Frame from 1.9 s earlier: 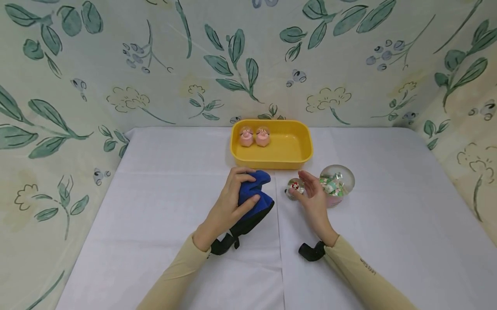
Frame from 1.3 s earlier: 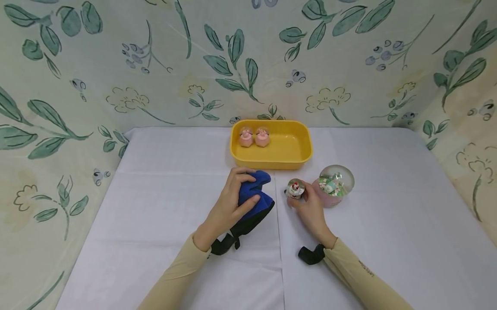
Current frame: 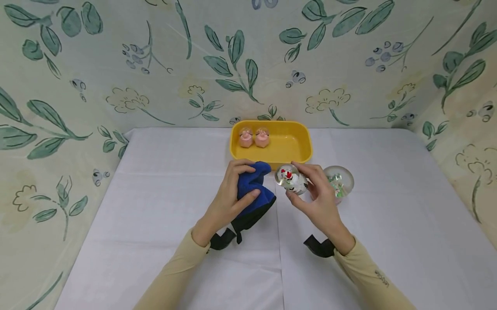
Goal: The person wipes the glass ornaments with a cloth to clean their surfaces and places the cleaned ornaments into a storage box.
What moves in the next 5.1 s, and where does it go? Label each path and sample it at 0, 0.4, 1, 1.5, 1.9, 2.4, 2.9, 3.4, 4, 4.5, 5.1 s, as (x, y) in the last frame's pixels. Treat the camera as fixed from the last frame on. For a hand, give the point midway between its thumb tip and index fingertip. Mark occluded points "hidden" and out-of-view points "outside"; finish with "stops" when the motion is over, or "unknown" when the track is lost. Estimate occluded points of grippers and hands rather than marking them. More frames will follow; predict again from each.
blue and black cleaning cloth: (255, 195) (254, 192) (264, 192) (267, 193) (263, 193) (263, 190) (262, 194) (254, 192) (260, 196) (256, 193) (256, 192)
small Santa snow globe with white base: (290, 179) (281, 181) (278, 182) (283, 188) (279, 188) (278, 184) (278, 189) (269, 185) (275, 191) (271, 187) (272, 185)
left hand: (260, 180) (260, 177) (273, 181) (278, 190) (271, 186) (269, 186) (268, 186) (261, 182) (268, 189) (262, 182) (263, 182)
right hand: (294, 180) (293, 182) (289, 191) (289, 187) (289, 191) (287, 184) (287, 192) (280, 186) (285, 188) (283, 191) (282, 184)

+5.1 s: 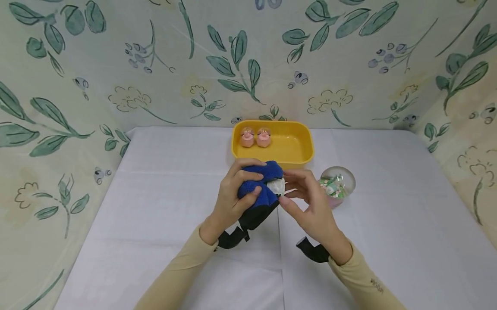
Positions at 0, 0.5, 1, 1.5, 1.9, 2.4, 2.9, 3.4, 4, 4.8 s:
small Santa snow globe with white base: (274, 186) (276, 189) (273, 190) (275, 193) (272, 188) (274, 193) (277, 194) (276, 189) (284, 187) (280, 189)
left hand: (265, 183) (266, 187) (265, 187) (267, 192) (262, 183) (264, 187) (269, 195) (263, 186) (255, 178) (261, 182)
right hand: (284, 185) (286, 192) (284, 190) (282, 193) (281, 190) (279, 199) (284, 194) (283, 191) (289, 188) (287, 189)

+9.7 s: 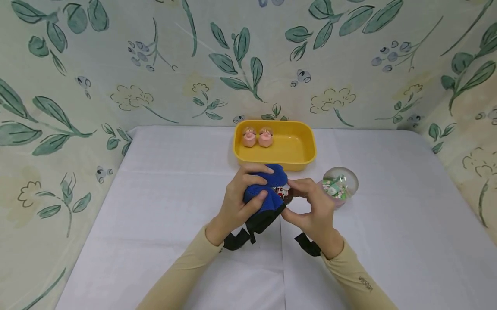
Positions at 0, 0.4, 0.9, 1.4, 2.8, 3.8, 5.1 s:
blue and black cleaning cloth: (264, 196) (263, 196) (260, 196) (260, 194) (262, 196) (263, 198) (253, 196)
small Santa snow globe with white base: (282, 192) (281, 191) (280, 192) (280, 188) (282, 193) (285, 190) (292, 139)
left hand: (269, 189) (267, 186) (264, 182) (263, 181) (264, 185) (262, 192) (254, 185)
right hand: (289, 194) (285, 189) (284, 193) (284, 186) (286, 197) (291, 186) (297, 129)

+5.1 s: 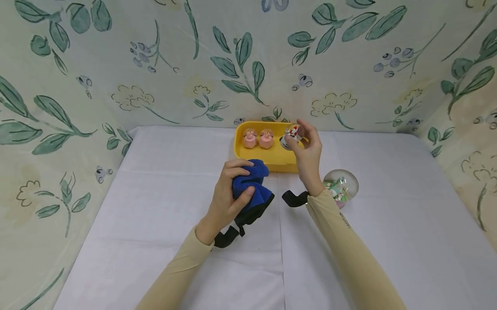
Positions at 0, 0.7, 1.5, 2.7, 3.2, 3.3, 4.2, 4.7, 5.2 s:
right hand: (297, 128) (288, 127) (287, 129) (289, 129) (300, 118) (309, 116) (363, 155) (360, 180) (345, 193)

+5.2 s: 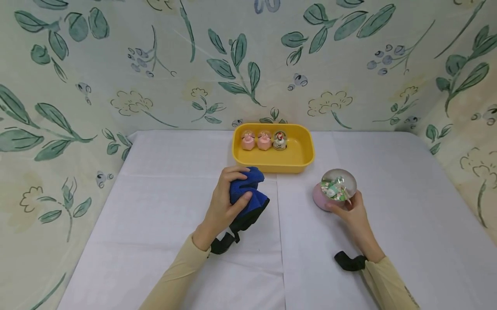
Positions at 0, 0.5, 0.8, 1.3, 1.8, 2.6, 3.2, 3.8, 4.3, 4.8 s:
blue and black cleaning cloth: (249, 198) (249, 197) (248, 195) (244, 192) (240, 187) (253, 178) (264, 185) (266, 188) (258, 189) (261, 191)
large snow globe with pink base: (335, 189) (334, 189) (333, 186) (324, 169) (290, 180) (284, 186) (288, 186) (287, 186) (281, 187) (282, 188)
right hand: (342, 194) (337, 196) (337, 196) (332, 180) (311, 185) (297, 188) (298, 189) (298, 190) (291, 188) (293, 190)

